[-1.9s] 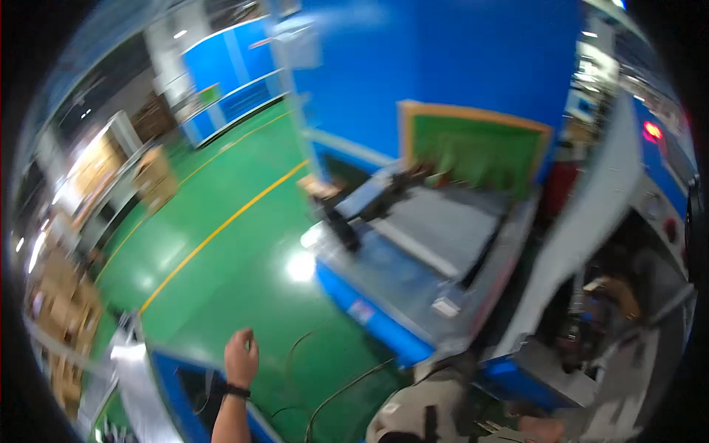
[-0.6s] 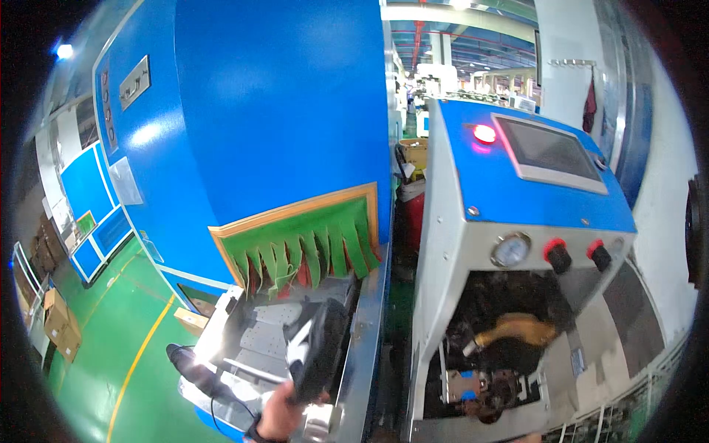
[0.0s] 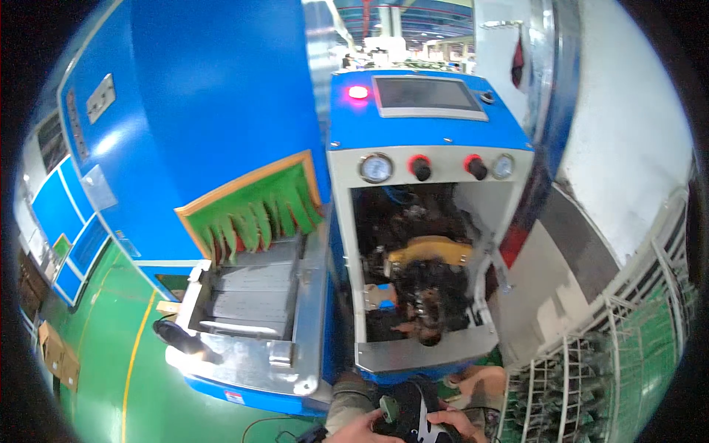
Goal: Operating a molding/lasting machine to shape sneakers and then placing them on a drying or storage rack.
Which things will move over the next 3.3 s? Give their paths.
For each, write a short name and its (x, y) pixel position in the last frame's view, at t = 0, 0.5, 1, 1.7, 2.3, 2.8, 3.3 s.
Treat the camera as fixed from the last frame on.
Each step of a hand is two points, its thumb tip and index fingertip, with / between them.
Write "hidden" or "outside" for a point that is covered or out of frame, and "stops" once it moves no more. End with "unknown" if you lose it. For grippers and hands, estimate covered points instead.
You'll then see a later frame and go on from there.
black sneaker with white stripes: (412, 412) (471, 323) (448, 288) (459, 300) hidden hidden hidden
green shoe last: (390, 410) (439, 311) (435, 297) (430, 281) (456, 304) (592, 354) hidden
left hand: (401, 440)/(394, 411) (412, 371)/(416, 384) (404, 331)/(414, 339) (416, 359)/(423, 355) (418, 439)/(419, 425) (419, 425)/(418, 424) (278, 366)/(279, 364)
right hand: (433, 409)/(427, 408) (468, 336)/(483, 283) (434, 283)/(436, 242) (453, 342)/(471, 305) (459, 319)/(452, 300) (588, 362)/(582, 355) (595, 355)/(587, 358)

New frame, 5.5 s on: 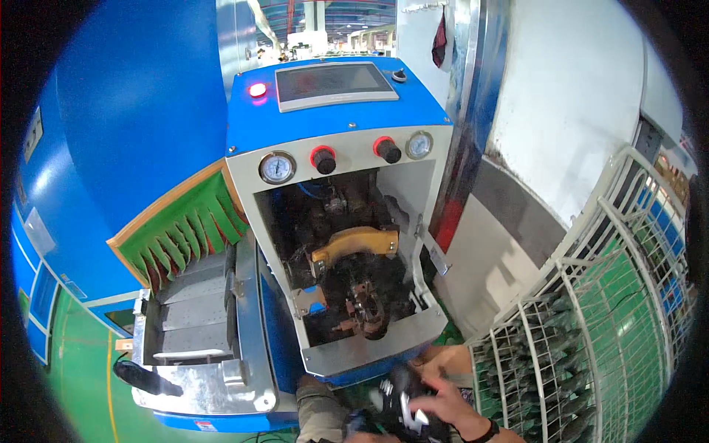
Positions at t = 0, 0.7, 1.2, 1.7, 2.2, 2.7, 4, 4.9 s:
black sneaker with white stripes: hidden hidden hidden hidden hidden hidden (320, 416) (308, 439)
black sneaker with white stripes: (408, 408) (385, 282) (386, 267) (403, 314) (412, 436) hidden (356, 430) (338, 442)
green shoe last: hidden hidden hidden (363, 274) (363, 274) (450, 322) hidden hidden
left hand: outside (355, 385)/(357, 396) (362, 414)/(365, 417) (330, 400)/(334, 398) (385, 409)/(403, 413) (296, 415)/(319, 408) outside outside
right hand: (412, 405)/(412, 369) (370, 285)/(366, 240) (371, 272)/(371, 222) (407, 345)/(405, 312) (441, 418)/(452, 365) (462, 348)/(452, 321) (374, 419)/(360, 425) (354, 440)/(347, 439)

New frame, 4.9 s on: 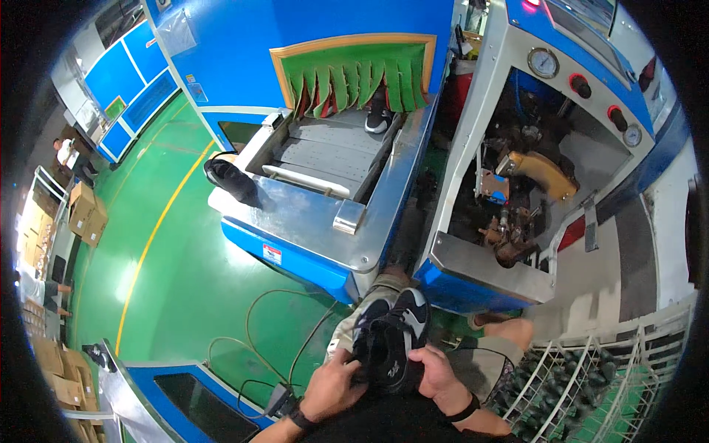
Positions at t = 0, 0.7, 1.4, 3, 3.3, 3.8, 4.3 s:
black sneaker with white stripes: (374, 321) (331, 337) hidden hidden hidden hidden hidden
black sneaker with white stripes: (399, 341) (358, 335) outside hidden hidden hidden hidden
black sneaker with white stripes: (378, 114) (378, 114) (378, 114) (469, 274) (503, 320) (575, 237) (551, 199)
left hand: (366, 384)/(358, 367) (346, 383)/(329, 368) outside (439, 301)/(440, 290) (460, 312)/(452, 310) (461, 289)/(455, 309) (462, 301)/(452, 310)
right hand: (413, 349)/(405, 344) (382, 349)/(382, 340) (450, 324)/(450, 314) (456, 320)/(462, 289) (483, 340)/(527, 305) (565, 242)/(587, 200) (537, 192)/(556, 166)

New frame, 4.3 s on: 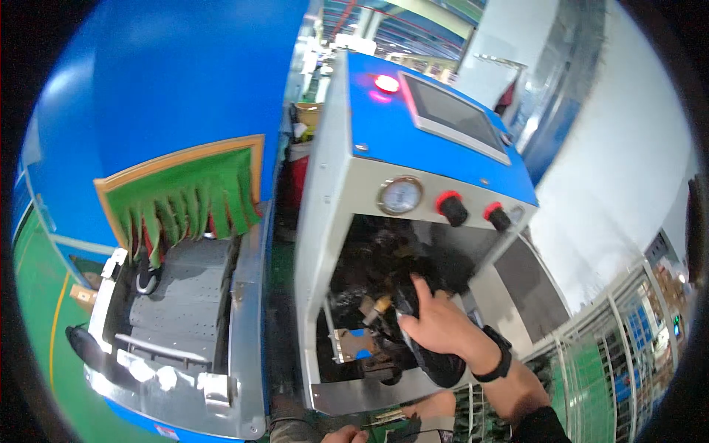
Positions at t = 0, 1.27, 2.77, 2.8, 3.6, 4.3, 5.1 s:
black sneaker with white stripes: (147, 277) hidden (141, 287) (140, 287) (358, 428) (457, 382) (426, 330)
green shoe last: hidden hidden hidden hidden hidden (436, 370) (428, 343)
left hand: (367, 432)/(362, 438) outside (146, 278)/(134, 270) (147, 277)/(133, 265) outside/(332, 436) outside (380, 380)/(386, 385)
right hand: (406, 318)/(420, 274) (422, 360)/(405, 338) (443, 423)/(440, 421) (443, 421)/(440, 419) outside/(389, 414) (463, 393)/(472, 341) (419, 326)/(431, 278)

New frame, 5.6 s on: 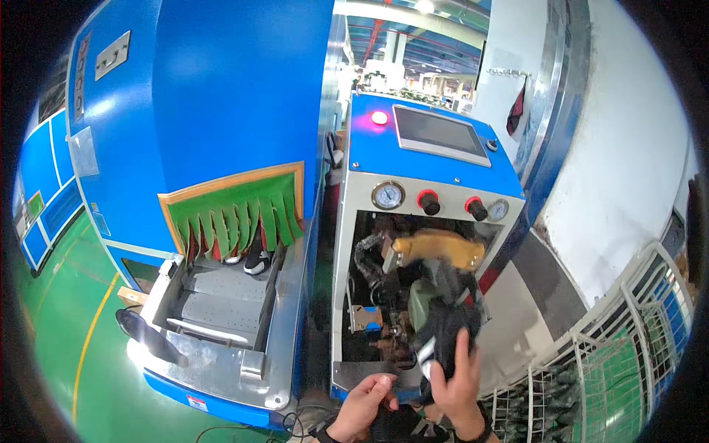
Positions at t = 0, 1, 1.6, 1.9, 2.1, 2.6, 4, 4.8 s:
black sneaker with white stripes: (257, 259) (257, 259) (257, 259) (257, 259) (257, 259) (257, 259) (250, 272) (381, 421)
green shoe last: (421, 307) (525, 426) outside outside hidden hidden hidden hidden
left hand: (386, 377)/(397, 382) (382, 442)/(384, 440) outside/(409, 440) (419, 438)/(421, 436) (382, 441)/(386, 436) unknown
right hand: (436, 367)/(462, 332) (526, 439)/(515, 431) outside outside outside/(548, 441) (433, 387)/(433, 394) (428, 423)/(425, 421) (386, 442)/(411, 404)

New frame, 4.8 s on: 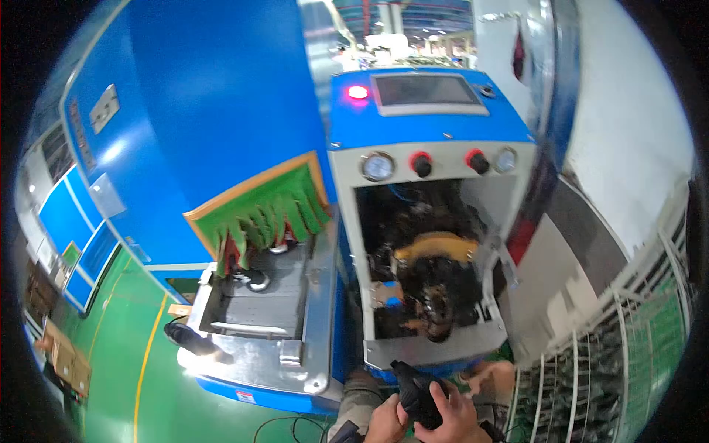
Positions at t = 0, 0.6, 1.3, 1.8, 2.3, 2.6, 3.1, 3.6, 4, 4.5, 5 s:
black sneaker with white stripes: (421, 399) (476, 308) (450, 281) (452, 295) hidden hidden hidden hidden hidden hidden hidden
black sneaker with white stripes: (251, 278) (251, 278) (251, 278) (251, 278) (251, 278) (251, 278) (251, 278) (251, 278) (252, 288) (276, 306) (443, 413)
green shoe last: hidden (444, 294) hidden hidden (436, 300) (492, 344) outside hidden hidden hidden hidden
green shoe last: hidden hidden hidden hidden hidden hidden hidden hidden hidden (255, 301) (409, 411)
left hand: (407, 407)/(403, 397) (405, 370)/(409, 389) (414, 381)/(415, 387) (419, 352)/(419, 344) (421, 417)/(422, 414) (401, 427)/(401, 425) (438, 422)/(439, 428) (242, 298)/(233, 306) (250, 272)/(227, 275) (277, 324)/(260, 296) (413, 440)/(409, 422)
right hand: (418, 421)/(439, 381) (474, 315)/(485, 262) (434, 274)/(455, 235) (447, 330)/(464, 282) (454, 322)/(437, 318) (511, 363)/(508, 337) outside/(588, 442) (558, 405)/(551, 418) (513, 401)/(514, 399) (450, 398)/(449, 386) (473, 422)/(466, 407)

